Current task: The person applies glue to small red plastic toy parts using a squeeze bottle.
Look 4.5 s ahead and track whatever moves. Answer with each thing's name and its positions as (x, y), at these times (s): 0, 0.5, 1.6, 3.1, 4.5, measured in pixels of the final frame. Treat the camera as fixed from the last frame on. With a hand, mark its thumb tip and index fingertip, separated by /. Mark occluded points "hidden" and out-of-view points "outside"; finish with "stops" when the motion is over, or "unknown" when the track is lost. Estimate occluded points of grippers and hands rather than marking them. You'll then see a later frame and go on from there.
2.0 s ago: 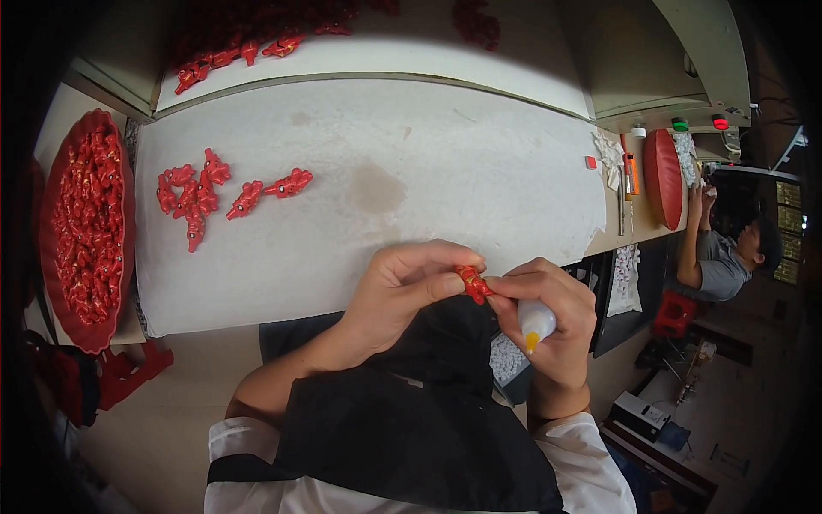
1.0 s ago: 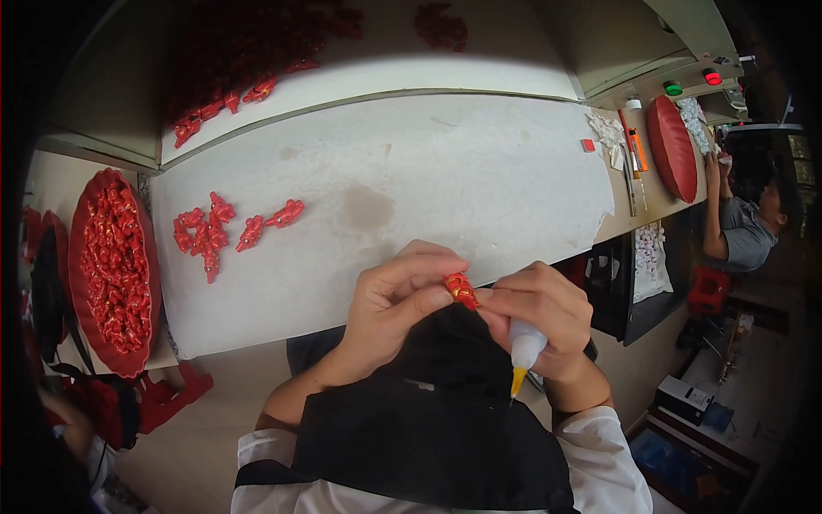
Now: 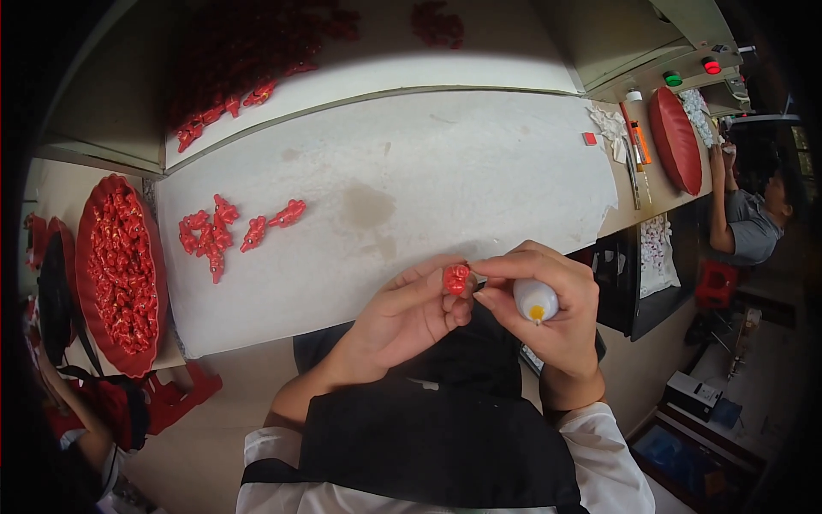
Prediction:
glue squeeze bottle with yellow nozzle: (536, 301) (576, 272) (533, 298) (517, 313) (543, 276)
red plastic toy figure: (457, 279) (500, 258) (459, 285) (454, 274) (478, 265)
left hand: (437, 274)/(467, 261) (469, 266)/(483, 250) (442, 288)/(452, 264) (437, 286)/(443, 268) (461, 272)/(465, 260)
right hand: (484, 293)/(486, 270) (524, 270)/(521, 242) (481, 292)/(480, 271) (469, 286)/(478, 274) (502, 269)/(496, 259)

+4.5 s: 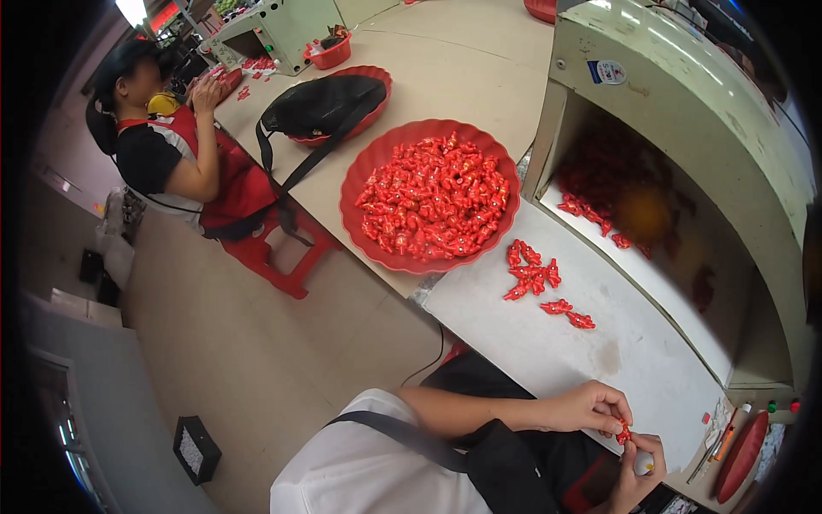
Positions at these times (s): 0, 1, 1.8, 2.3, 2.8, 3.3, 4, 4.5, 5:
glue squeeze bottle with yellow nozzle: (643, 464) (635, 465) (628, 467) (636, 467) (647, 467) (643, 487) (629, 489) stops
red plastic toy figure: (624, 434) (610, 411) (548, 319) stops
red plastic toy figure: hidden hidden hidden hidden (625, 408) (616, 429) stops
left hand: (621, 429)/(624, 426) (600, 413)/(611, 404) (668, 233)/(679, 234) (689, 228)/(697, 225) (619, 400)/(631, 394) (615, 414)/(624, 416) stops
right hand: (630, 446)/(634, 438) (620, 444)/(631, 430) (618, 449)/(633, 438) (621, 455)/(648, 439) (631, 472)/(657, 451) (621, 493)/(656, 486) (597, 492)/(638, 487) (601, 491)/(641, 487) (593, 488)/(640, 485)

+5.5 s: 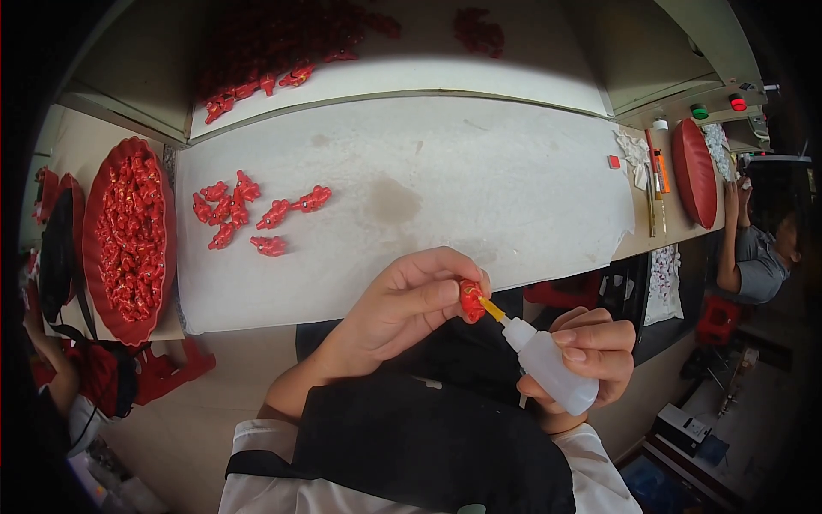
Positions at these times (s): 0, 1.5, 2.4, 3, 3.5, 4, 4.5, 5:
glue squeeze bottle with yellow nozzle: (550, 365) (556, 366) (476, 14) (502, 63) (557, 306) (542, 328) (545, 324) (557, 323)
red plastic toy figure: (471, 301) (471, 300) (408, 270) (411, 275) (465, 286) (467, 288) (469, 293) (477, 300)
small red plastic toy part: hidden hidden hidden (470, 63) (490, 275) (481, 286) (486, 294) (496, 303)
left hand: (451, 287)/(476, 276) (449, 287)/(473, 278) (383, 264)/(395, 249) (391, 275)/(406, 255) (439, 280)/(461, 260) (447, 284)/(467, 267) (456, 292)/(466, 275) (459, 300)/(475, 280)
right hand: (504, 394)/(563, 354) (510, 394)/(569, 355) (470, 16)/(471, 11) (484, 67)/(486, 65) (498, 284)/(504, 265) (488, 293)/(493, 278) (490, 301)/(493, 283) (497, 309)/(499, 292)

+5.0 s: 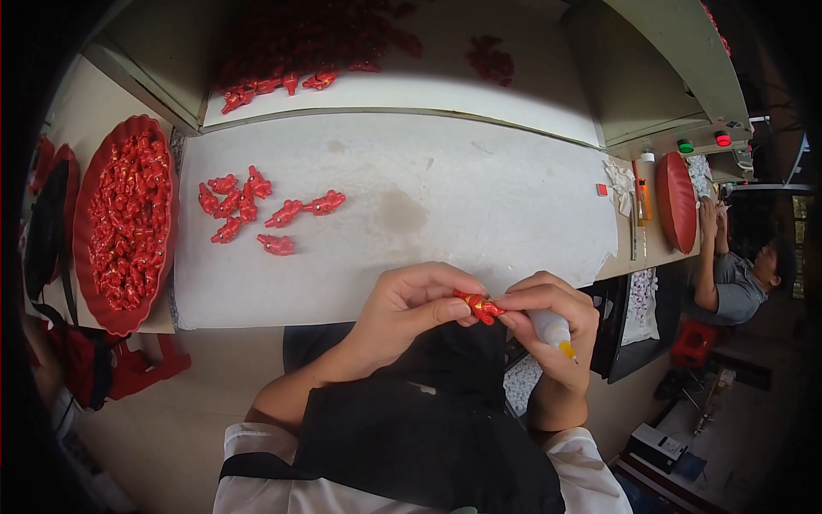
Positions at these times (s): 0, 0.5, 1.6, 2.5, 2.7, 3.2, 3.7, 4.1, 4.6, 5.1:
glue squeeze bottle with yellow nozzle: (552, 329) (546, 342) (537, 335) (522, 365) (515, 365) (512, 360) (520, 346) (502, 344) (512, 340) (518, 338)
red plastic toy figure: (479, 307) (479, 309) (474, 303) (471, 300) (470, 295) (467, 293) (466, 295) (457, 291) (468, 294) (474, 294)
left hand: (461, 307)/(477, 289) (465, 312)/(477, 293) (463, 306)/(478, 289) (459, 305)/(477, 275) (458, 302)/(477, 269) (455, 300)/(474, 270) (455, 299)/(475, 275) (442, 296)/(459, 274) (457, 297)/(471, 275) (462, 294)/(477, 273)
right hand: (497, 317)/(502, 299) (497, 318)/(502, 304) (497, 318)/(500, 300) (490, 326)/(494, 303) (489, 324)/(492, 300) (486, 316)/(491, 295) (482, 310)/(488, 294) (477, 312)/(482, 294) (486, 310)/(493, 295) (491, 309)/(496, 295)

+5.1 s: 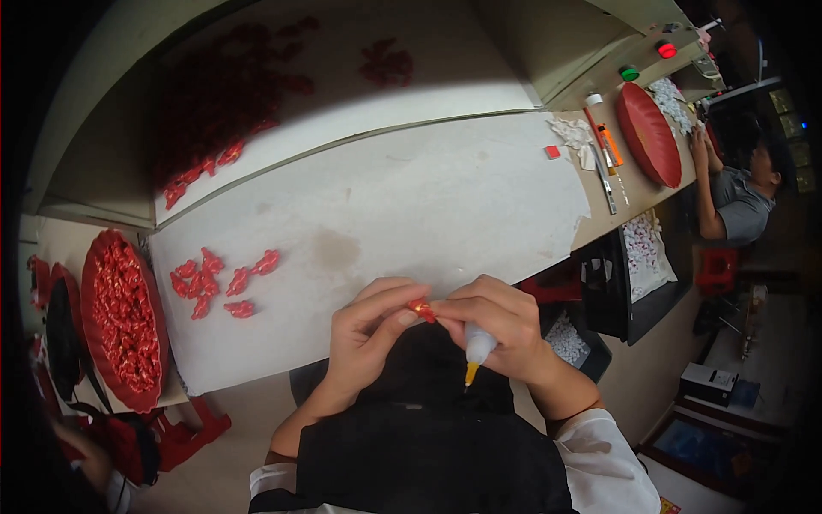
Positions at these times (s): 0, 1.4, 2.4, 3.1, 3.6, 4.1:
glue squeeze bottle with yellow nozzle: (478, 343) (564, 261) (490, 325) (472, 328) (505, 338) (676, 513)
red plastic toy figure: (421, 310) (409, 300) (405, 303) (407, 306) (390, 293) (336, 272)
small red plastic toy part: hidden (426, 297) (423, 302) (414, 297) (408, 294) hidden
folded white tissue: hidden (517, 231) (476, 199) stops
left hand: (411, 311)/(422, 287) (397, 308)/(395, 287) (391, 317)/(389, 298) (400, 318)/(399, 307) (376, 309)/(373, 278) (304, 278)/(335, 262)
right hand: (445, 319)/(440, 307) (525, 240)/(528, 227) (446, 309)/(442, 290) (424, 313)/(424, 301) (446, 345)/(460, 335) outside

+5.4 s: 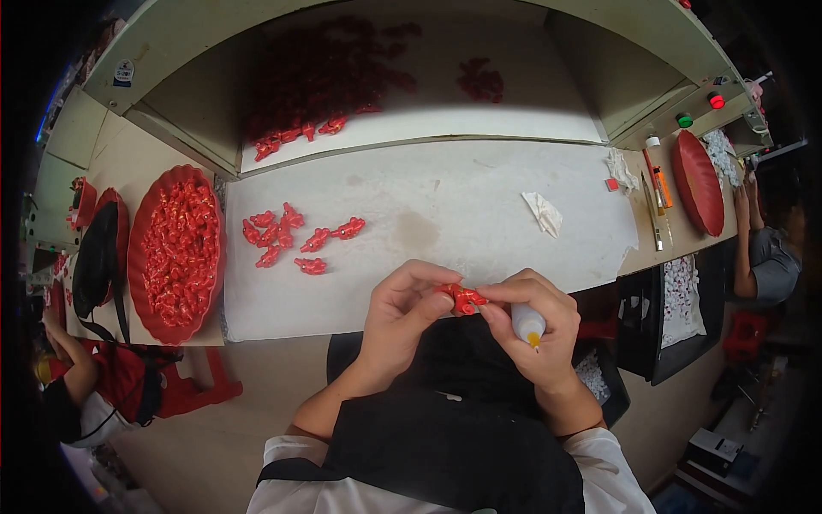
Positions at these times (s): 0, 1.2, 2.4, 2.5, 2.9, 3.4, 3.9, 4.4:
glue squeeze bottle with yellow nozzle: (528, 323) (521, 330) (499, 260) (501, 265) (492, 269) (485, 302) (503, 297) (543, 289)
red plastic toy figure: (464, 299) (466, 281) (428, 267) (432, 266) (433, 267) (420, 297) (278, 269) hidden
left hand: (445, 296)/(454, 278) (448, 290)/(451, 259) (416, 276)/(421, 259) (420, 277)/(426, 261) (422, 280)/(425, 264) (427, 312)/(424, 288) (292, 272)/(281, 245) (348, 241)/(343, 219)
right hand: (480, 306)/(484, 289) (480, 303)/(491, 292) (442, 268)/(449, 267) (446, 270)/(452, 269) (450, 269)/(454, 266) (449, 302)/(451, 289) (470, 296)/(471, 281) (511, 283)/(514, 270)

